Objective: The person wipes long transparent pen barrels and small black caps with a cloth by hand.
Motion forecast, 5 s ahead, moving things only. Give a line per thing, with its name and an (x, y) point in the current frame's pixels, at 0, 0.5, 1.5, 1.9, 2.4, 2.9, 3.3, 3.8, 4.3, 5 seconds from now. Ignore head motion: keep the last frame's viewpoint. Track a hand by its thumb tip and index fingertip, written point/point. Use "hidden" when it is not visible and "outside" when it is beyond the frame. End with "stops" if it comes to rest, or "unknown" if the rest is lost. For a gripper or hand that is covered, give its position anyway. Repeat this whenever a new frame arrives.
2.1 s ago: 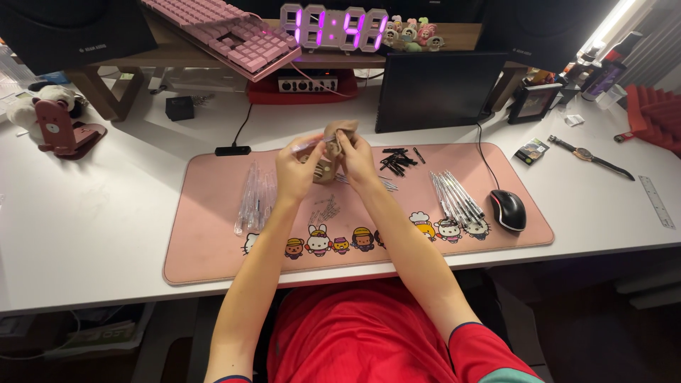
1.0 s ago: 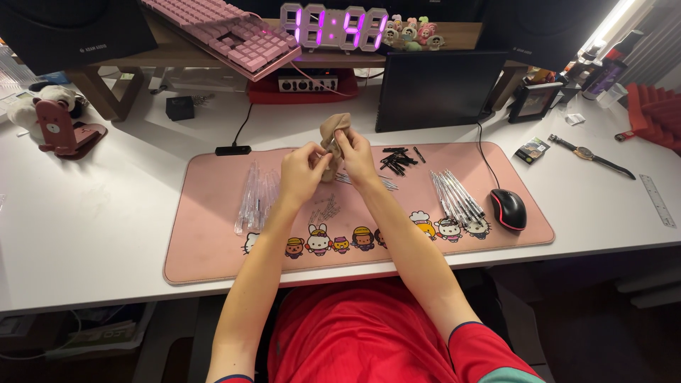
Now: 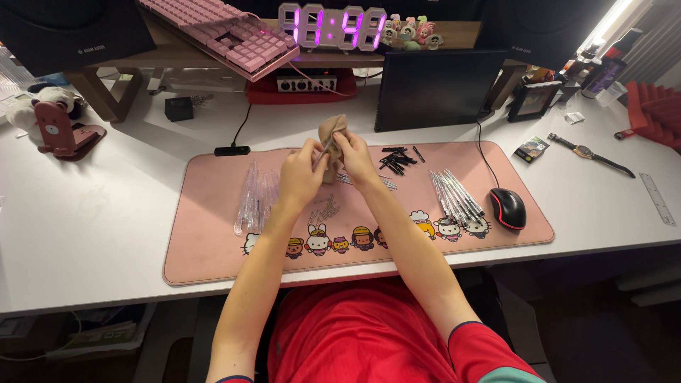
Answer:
transparent pen barrel: (325, 150) (332, 146) (332, 146) (331, 147) (331, 144) (320, 143) (292, 133) (324, 144) (327, 138) (324, 134)
left hand: (329, 157)/(322, 153) (329, 157)/(323, 156) (328, 155)/(321, 156) (331, 155)/(325, 161) (328, 152)/(324, 158) (328, 146)/(325, 138) (295, 132)/(300, 134) (327, 147)/(321, 151) (324, 153)/(316, 151) (320, 146)/(317, 153)
right hand: (337, 134)/(332, 131) (344, 128)/(338, 129) (347, 127)/(341, 131) (342, 129)/(339, 138) (344, 130)/(340, 138) (344, 125)/(339, 135) (338, 126)/(333, 131) (331, 134)/(328, 138) (324, 138)/(322, 146) (337, 110)/(333, 112)

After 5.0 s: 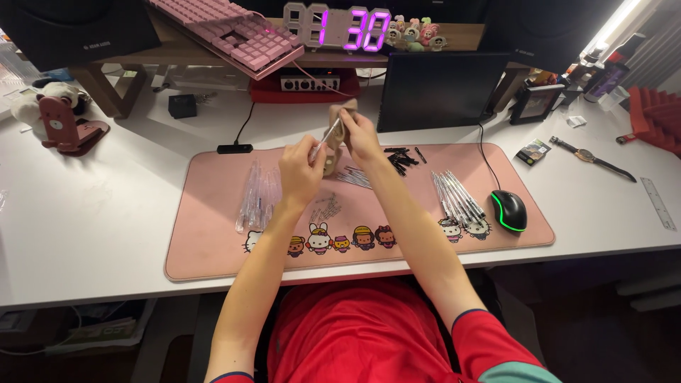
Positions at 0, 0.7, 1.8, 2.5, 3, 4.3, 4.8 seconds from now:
brown cloth: (336, 134) (324, 144) (315, 159) stops
transparent pen barrel: (328, 134) (307, 111) (301, 116) (287, 119) (287, 110) (301, 143) (322, 163)
left hand: (323, 145)/(320, 152) (292, 131)/(296, 138) (289, 130)/(289, 140) (278, 124)/(273, 122) (275, 120)/(272, 121) (289, 129)/(297, 128) (327, 149)/(332, 144)
right hand: (340, 110)/(336, 112) (320, 114)/(323, 110) (447, 294)/(447, 315) (335, 233)/(345, 235) (313, 213)/(311, 218) (361, 124)/(361, 119) (374, 133)/(375, 130)

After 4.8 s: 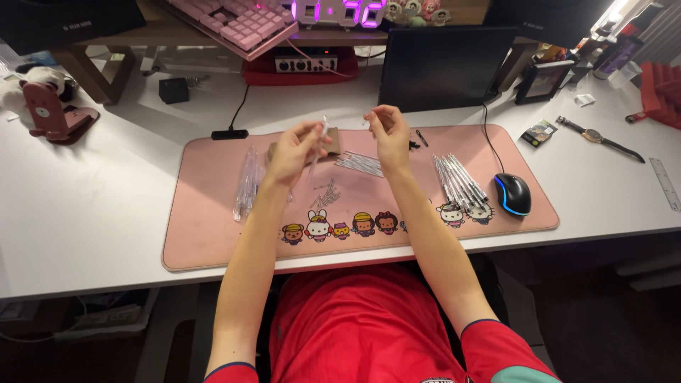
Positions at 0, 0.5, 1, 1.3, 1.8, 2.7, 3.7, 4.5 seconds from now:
transparent pen barrel: (318, 145) (328, 157) (324, 157) (325, 156) (326, 155) (324, 155) (320, 156) (329, 144)
small metal spring: (365, 119) (361, 121) (356, 120) (353, 122) (347, 127) (342, 131) hidden hidden
left hand: (323, 130)/(327, 125) (335, 143)/(340, 138) (334, 141)/(340, 139) (335, 141)/(340, 138) (335, 140)/(341, 138) (333, 137)/(338, 136) (333, 135)/(337, 132) (323, 130)/(332, 137)
right hand: (371, 113)/(373, 110) (367, 115)/(369, 110) (360, 118)/(361, 114) (356, 121)/(358, 117) (352, 124)/(353, 119) (346, 132)/(345, 129) (339, 134)/(339, 126) (352, 125)/(354, 115)

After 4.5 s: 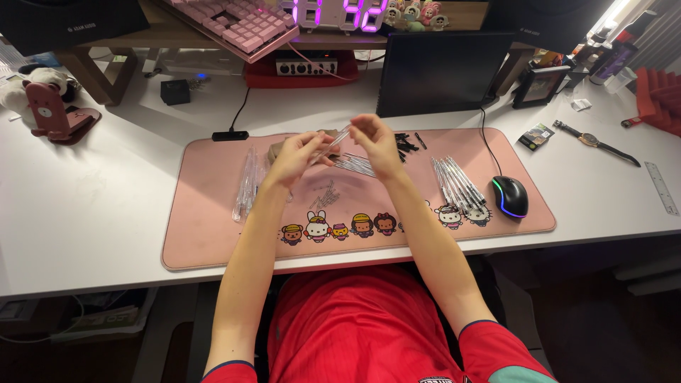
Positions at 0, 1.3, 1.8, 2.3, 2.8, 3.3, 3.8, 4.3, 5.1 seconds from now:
brown cloth: (278, 150) (278, 150) (278, 150) (278, 150) (292, 150) (297, 143) (328, 120) (325, 127) (334, 130)
transparent pen barrel: (329, 146) (348, 195) stops
thin white pen refill: hidden hidden hidden (349, 115) (238, 94) (229, 91) (314, 108) (326, 116) (331, 130)
left hand: (324, 132)/(332, 139) (352, 199)/(355, 182) (356, 196)/(354, 183) (340, 143)/(345, 143) (258, 110)/(262, 110) (257, 112)/(257, 103) (317, 134)/(316, 135) (323, 140)/(319, 139) (326, 141)/(327, 141)
right hand: (352, 128)/(354, 118) (365, 155)/(368, 153) (366, 157)/(370, 156) (347, 121)/(342, 121) (286, 141)/(289, 140) (291, 134)/(290, 131) (329, 114)/(320, 117) (320, 129)/(318, 123) (340, 117)/(335, 115)

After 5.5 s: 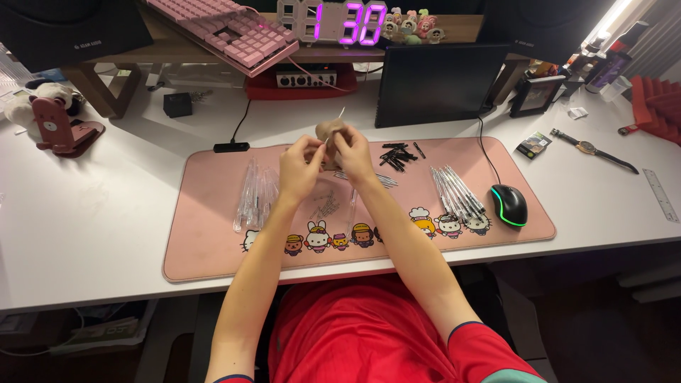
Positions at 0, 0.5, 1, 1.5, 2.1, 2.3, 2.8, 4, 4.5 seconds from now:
thin white pen refill: (334, 127) (333, 132) (335, 140) (335, 140) (331, 135) (327, 130) (331, 134) (331, 160) (329, 147)
left hand: (326, 148)/(327, 149) (327, 149)/(326, 148) (333, 151)/(329, 153) (333, 152)/(333, 158) (326, 147)/(329, 156) (324, 145)/(327, 153) (328, 147)/(329, 156) (331, 153)/(343, 149) (331, 145)/(337, 137)

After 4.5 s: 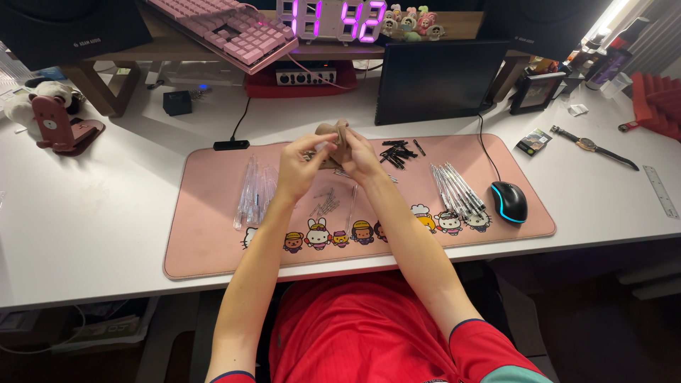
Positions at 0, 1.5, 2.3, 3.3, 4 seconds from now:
thin white pen refill: (328, 145) (331, 131) (327, 128) (329, 132) (330, 135)
left hand: (330, 142)/(335, 135) (330, 147)/(326, 145) (327, 147)/(323, 144) (329, 148)/(324, 147) (330, 150)/(327, 149)
right hand: (341, 125)/(336, 123) (333, 133)/(329, 131) (324, 135)/(321, 134) (332, 132)/(328, 131) (336, 130)/(331, 129)

